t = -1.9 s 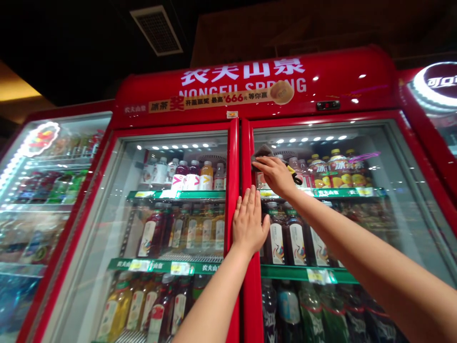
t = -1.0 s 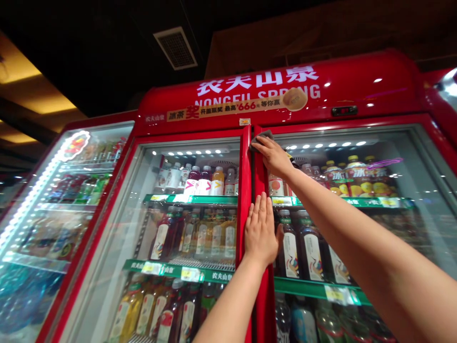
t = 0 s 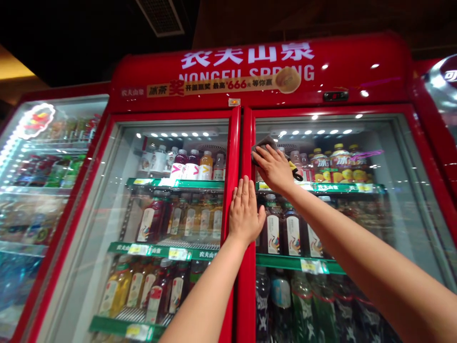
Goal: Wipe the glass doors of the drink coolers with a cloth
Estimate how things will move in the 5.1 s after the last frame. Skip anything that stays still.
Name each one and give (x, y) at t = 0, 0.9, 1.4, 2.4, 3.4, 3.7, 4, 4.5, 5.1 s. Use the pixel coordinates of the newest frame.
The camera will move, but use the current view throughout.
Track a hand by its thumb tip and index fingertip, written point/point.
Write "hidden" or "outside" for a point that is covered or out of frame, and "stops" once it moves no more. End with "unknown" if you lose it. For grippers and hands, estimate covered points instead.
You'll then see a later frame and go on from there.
gray cleaning cloth: (265, 149) (275, 157) (291, 154) (321, 145) (323, 143) (358, 158) (342, 147) (355, 154) (378, 153)
left hand: (260, 206)/(252, 180) (261, 205)/(256, 179) (260, 207)/(259, 182) (294, 211)/(295, 188) unknown
right hand: (258, 167)/(251, 154) (270, 175)/(260, 160) (283, 169)/(274, 154) (316, 161)/(306, 148) (320, 162)/(310, 147) (346, 176)/(342, 155) (339, 166)/(329, 147) (352, 171)/(343, 152) (370, 170)/(364, 151)

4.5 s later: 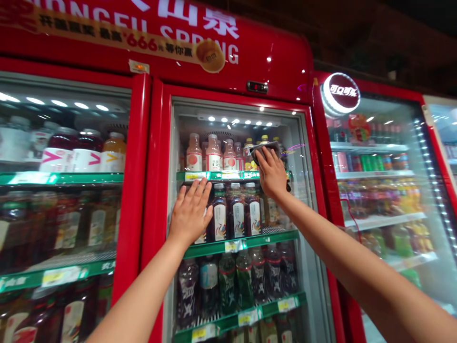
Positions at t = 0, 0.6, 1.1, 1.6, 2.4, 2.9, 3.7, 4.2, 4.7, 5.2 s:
gray cleaning cloth: (265, 152) (281, 151) (304, 152) (305, 144) (315, 157) (313, 147) (293, 174) (283, 171) (273, 160) (273, 165)
right hand: (263, 167)/(256, 149) (276, 165)/(273, 149) (294, 162)/(295, 147) (297, 156)/(298, 142) (307, 168)/(309, 153) (308, 159)/(308, 144) (293, 189)/(287, 176) (276, 185)/(279, 166) (264, 173)/(263, 156) (265, 176)/(263, 159)

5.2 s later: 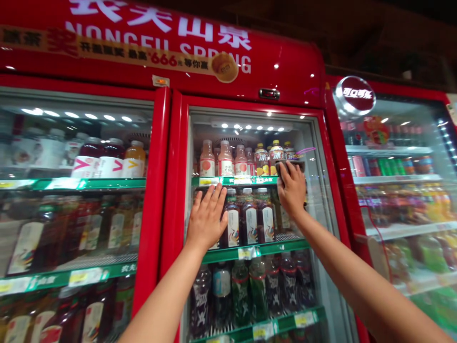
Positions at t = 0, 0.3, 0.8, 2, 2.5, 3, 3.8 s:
gray cleaning cloth: (289, 169) (257, 184) (253, 170) (244, 163) (243, 159) (229, 179) (196, 165)
left hand: (227, 212)/(227, 188) (227, 213)/(227, 189) (227, 213)/(227, 189) (208, 235)/(216, 211) (198, 237)/(206, 213) (189, 250)/(190, 223) (184, 249)/(181, 226)
right hand: (280, 180)/(278, 163) (256, 205)/(246, 190) (247, 188)/(241, 172) (235, 180)/(230, 163) (239, 177)/(231, 162) (226, 200)/(215, 185) (191, 189)/(180, 174)

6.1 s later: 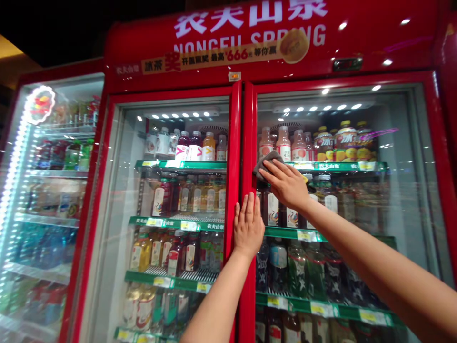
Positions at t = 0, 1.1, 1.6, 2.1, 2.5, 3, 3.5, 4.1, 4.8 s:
gray cleaning cloth: (267, 165) (290, 160) (289, 156) (303, 164) (345, 174) (370, 173) (400, 169) (399, 178) (414, 162)
left hand: (257, 217)/(257, 198) (258, 216)/(265, 197) (259, 217)/(267, 198) (292, 220)/(297, 197) (315, 219)/(315, 195) (330, 217)/(328, 192) (330, 217)/(328, 192) (330, 214)/(331, 189) (332, 212)/(336, 187)
right hand: (271, 187)/(258, 174) (285, 179)/(279, 162) (288, 177)/(277, 164) (301, 185)/(290, 170) (335, 191)/(330, 173) (354, 186)/(352, 167) (379, 183)/(381, 162) (384, 193)/(386, 171) (404, 178)/(401, 158)

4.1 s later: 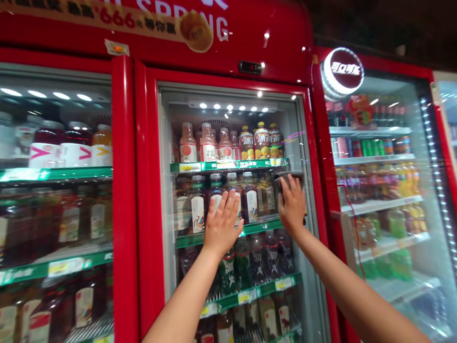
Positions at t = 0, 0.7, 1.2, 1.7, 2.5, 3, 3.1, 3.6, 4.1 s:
gray cleaning cloth: (288, 180) (297, 165) (315, 179) (317, 187) (294, 174) (288, 180) (279, 188) (267, 184) (266, 183)
right hand: (281, 193)/(280, 175) (293, 179)/(291, 162) (313, 189)/(313, 173) (313, 194)/(314, 179) (290, 187)/(288, 173) (280, 193)/(281, 176) (275, 206)/(271, 190) (263, 203)/(258, 186) (261, 202)/(254, 186)

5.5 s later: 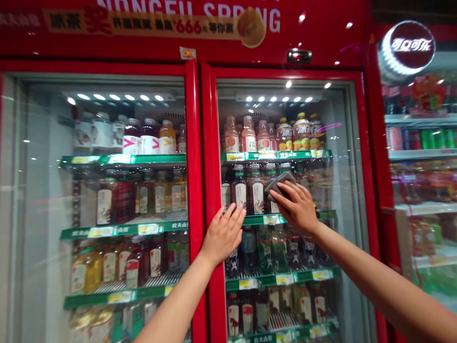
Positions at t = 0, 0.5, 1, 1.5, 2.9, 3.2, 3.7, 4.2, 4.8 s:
gray cleaning cloth: (281, 183) (260, 191) (249, 184) (239, 187) (233, 203) (216, 194) (215, 184) (218, 200) (233, 215)
left hand: (241, 229)/(247, 210) (241, 231)/(245, 214) (240, 231)/(244, 215) (229, 238)/(229, 216) (226, 247)/(222, 223) (226, 248)/(219, 225) (226, 248)/(220, 225) (222, 254)/(208, 234) (227, 261)/(218, 235)
right hand: (277, 202)/(267, 189) (264, 208)/(251, 205) (253, 203)/(240, 196) (243, 207)/(229, 198) (239, 224)/(224, 220) (222, 210)/(204, 207) (220, 203)/(204, 198) (223, 222)/(205, 217) (234, 237)/(218, 230)

